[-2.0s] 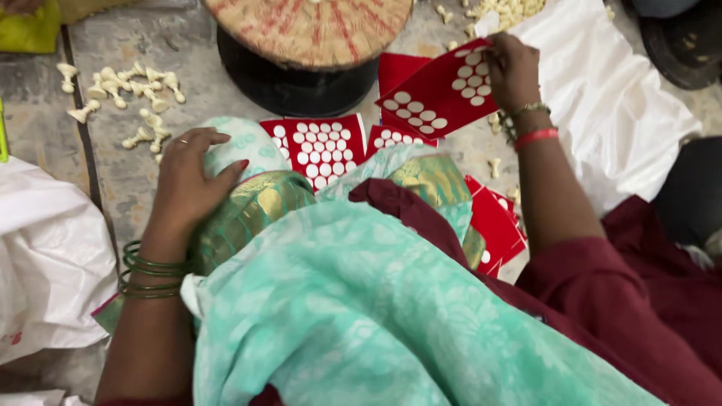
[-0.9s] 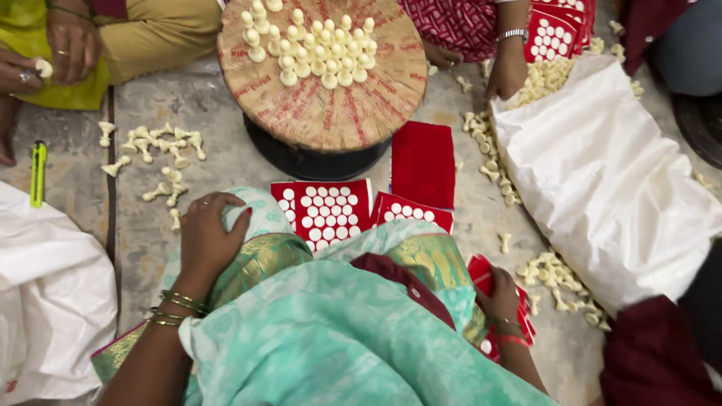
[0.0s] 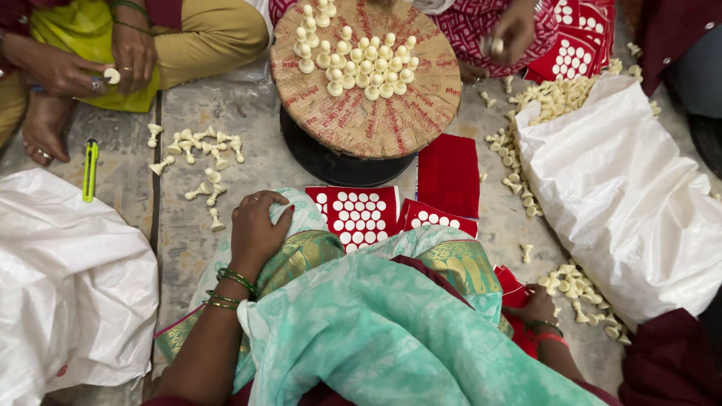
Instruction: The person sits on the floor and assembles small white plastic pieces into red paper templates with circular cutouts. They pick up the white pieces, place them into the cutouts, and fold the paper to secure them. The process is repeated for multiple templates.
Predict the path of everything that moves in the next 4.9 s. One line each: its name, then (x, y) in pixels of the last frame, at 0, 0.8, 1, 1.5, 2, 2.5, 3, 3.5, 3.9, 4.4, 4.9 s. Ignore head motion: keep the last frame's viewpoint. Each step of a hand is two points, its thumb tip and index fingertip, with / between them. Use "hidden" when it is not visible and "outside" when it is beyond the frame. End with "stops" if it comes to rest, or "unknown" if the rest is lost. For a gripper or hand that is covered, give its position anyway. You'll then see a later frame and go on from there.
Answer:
red sticker sheet with large white circles: (513, 302) (620, 191) (521, 180) (416, 187) (341, 157) (440, 196) (373, 201) (365, 193) (381, 188) (380, 190) (393, 206)
white plastic chess pawn: hidden hidden hidden hidden hidden hidden (407, 75) (414, 99) (322, 186) (320, 193) (331, 196)
white plastic chess pawn: hidden hidden hidden hidden hidden hidden hidden (433, 99) (316, 196) (307, 201) (316, 215)
left hand: (290, 210)/(284, 204) (326, 214)/(318, 194) (362, 216)/(365, 190) (391, 237)/(384, 185) (308, 173)/(300, 152) (379, 208)/(327, 144) (347, 193)/(340, 181) (336, 186)/(306, 154) (336, 191)/(343, 183) (327, 188)/(352, 188) (348, 201)/(354, 200)
right hand: (488, 302)/(522, 275) (672, 253)/(709, 255) (566, 208)/(585, 211) (461, 185)/(434, 170) (424, 197)/(418, 181) (474, 200)/(460, 184) (402, 84)/(406, 56) (418, 96)/(423, 92) (330, 203)/(331, 190) (349, 228)/(334, 212) (427, 171)/(434, 156)

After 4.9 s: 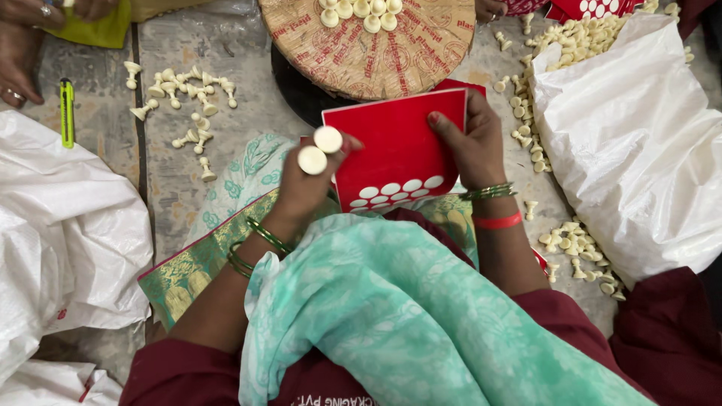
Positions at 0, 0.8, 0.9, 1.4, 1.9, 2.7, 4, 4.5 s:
red sticker sheet with large white circles: (395, 152) (393, 147) (392, 149) (378, 164) (383, 177) (391, 145) (406, 159) (376, 140)
white plastic chess pawn: (328, 140) (281, 125) (285, 125) (307, 135) (335, 153) (334, 145) (325, 158) (314, 141)
white plastic chess pawn: (312, 160) (297, 145) (301, 148) (325, 161) (344, 182) (344, 173) (330, 189) (320, 173)
left hand: (346, 145)/(353, 145) (340, 140)/(319, 139) (344, 143)/(329, 138) (360, 148)/(353, 140) (371, 166)/(360, 150) (367, 157)/(354, 156) (373, 167)/(347, 170) (351, 158)/(340, 151)
right hand: (433, 113)/(442, 97) (432, 102)/(437, 92) (426, 99)/(433, 87) (369, 158)/(373, 130) (391, 151)/(385, 148) (360, 167)/(360, 184) (439, 115)/(452, 92) (388, 137)/(422, 107)

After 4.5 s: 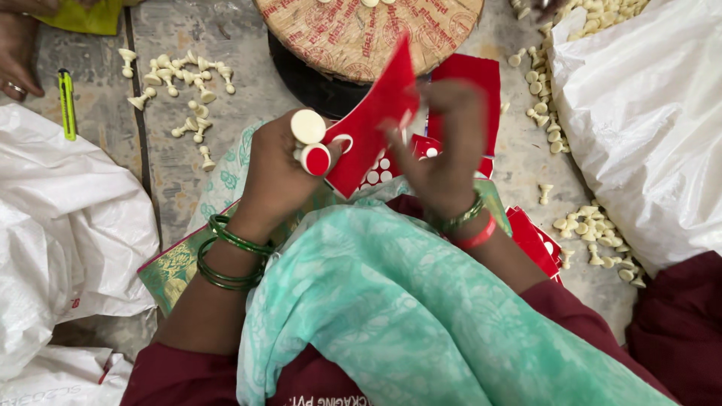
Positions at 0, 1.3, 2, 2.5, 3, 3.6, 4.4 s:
red sticker sheet with large white circles: (372, 124) (398, 134) (390, 144) (389, 153) (363, 128) (381, 96) (344, 123)
white plastic chess pawn: (308, 126) (349, 150) (353, 158) (358, 172) outside hidden hidden
white plastic chess pawn: (316, 160) (349, 182) (351, 189) (356, 200) hidden hidden hidden
left hand: (347, 143)/(336, 137) (366, 168)/(359, 147) (366, 180)/(361, 156) (371, 195)/(362, 150) outside (170, 217)/(103, 183) (320, 136)/(322, 119)
right hand: (385, 120)/(420, 86) (373, 159)/(379, 154) (374, 180)/(363, 152) (381, 114)/(385, 112) (399, 111)/(405, 105) (436, 84)/(431, 75) (392, 11)/outside

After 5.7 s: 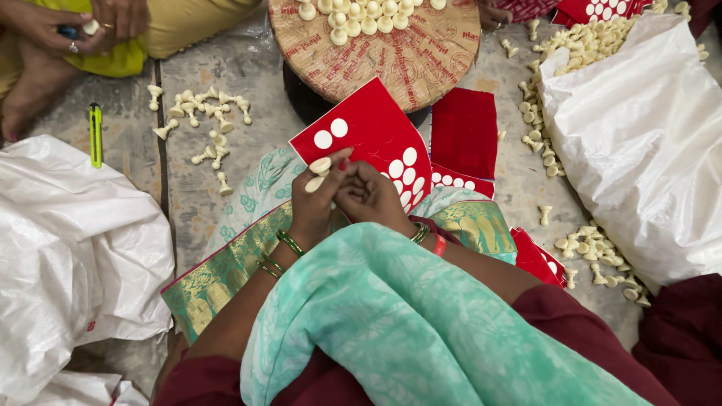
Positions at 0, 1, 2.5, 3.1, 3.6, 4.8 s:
red sticker sheet with large white circles: (370, 144) (383, 151) (356, 166) (357, 203) (356, 208) (364, 200)
white plastic chess pawn: (320, 166) (335, 181) (303, 164) (319, 178) (322, 183) (327, 190)
white plastic chess pawn: (315, 183) (321, 196) (295, 191) (304, 203) (306, 207) (307, 210)
left hand: (343, 164)/(349, 151) (365, 187)/(373, 167) (334, 173)/(325, 174) (344, 189)/(334, 180) (348, 191)/(337, 183) (353, 204)/(341, 200)
right hand: (337, 192)/(336, 177) (350, 209)/(350, 186) (349, 187)/(349, 149) (358, 193)/(352, 165) (360, 195)/(354, 176) (363, 178)/(360, 177)

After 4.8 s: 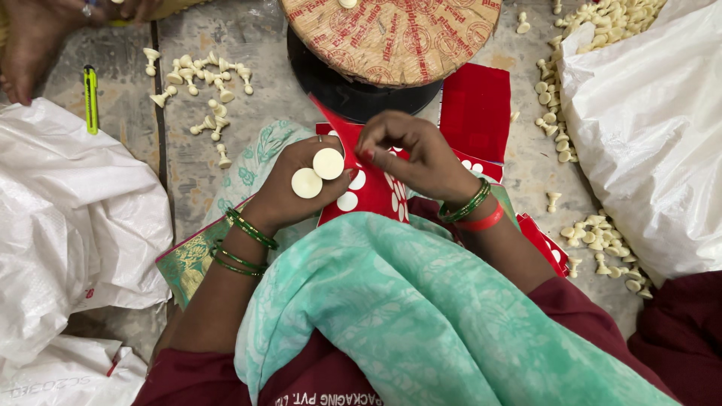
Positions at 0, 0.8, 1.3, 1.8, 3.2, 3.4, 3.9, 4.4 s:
red sticker sheet with large white circles: (367, 175) (388, 141) (370, 147) (353, 158) (363, 150) (361, 148) (360, 126) (359, 134)
white plastic chess pawn: (328, 164) (315, 137) (321, 139) (326, 143) (348, 157) (344, 159) (351, 168) (344, 158)
white plastic chess pawn: (307, 183) (300, 163) (310, 165) (316, 169) (336, 182) (330, 182) (333, 191) (331, 182)
left hand: (355, 178)/(343, 174) (339, 161)/(337, 149) (350, 166)/(342, 158) (354, 166)/(347, 163) (360, 173)/(356, 164) (357, 175)/(350, 162) (362, 188)/(359, 168) (356, 178)/(351, 164)
right hand: (366, 151)/(363, 150) (364, 103)/(383, 58) (359, 179)/(368, 153) (364, 182)/(361, 162) (358, 166)/(363, 164) (361, 177)/(356, 170) (354, 170)/(343, 155) (359, 179)/(360, 167)

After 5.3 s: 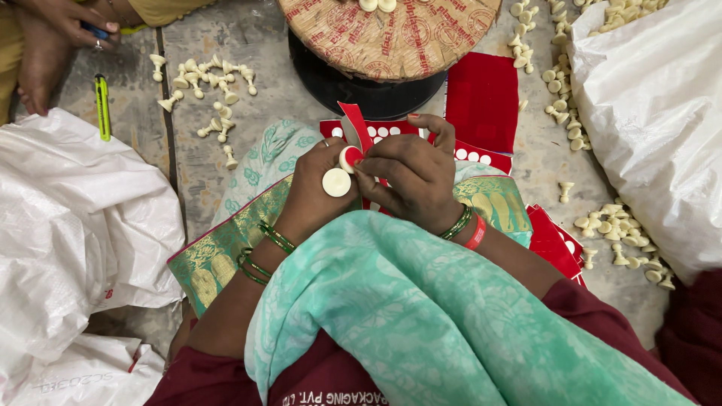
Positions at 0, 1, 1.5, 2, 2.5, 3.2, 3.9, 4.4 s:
red sticker sheet with large white circles: (358, 133) (370, 122) (398, 153) (388, 154) (381, 157) (386, 181) (384, 122) (371, 124)
white plastic chess pawn: (351, 159) (354, 170) (347, 178) (329, 142) (322, 142) (338, 158) (309, 121) (325, 136)
white plastic chess pawn: (336, 182) (336, 192) (326, 197) (313, 168) (308, 168) (320, 182) (297, 148) (312, 165)
left hand: (364, 175)/(360, 166) (364, 185)/(363, 166) (375, 188)/(364, 184) (356, 159)/(358, 143) (352, 160)/(347, 153) (363, 171)/(356, 164) (342, 145)/(333, 146) (358, 155)/(349, 153)
right hand: (357, 167)/(368, 169) (359, 172)/(353, 157) (415, 103)/(414, 94) (387, 106)/(399, 92) (364, 168)/(370, 139) (382, 157)/(375, 153) (362, 163)/(366, 131) (374, 166)/(369, 143)

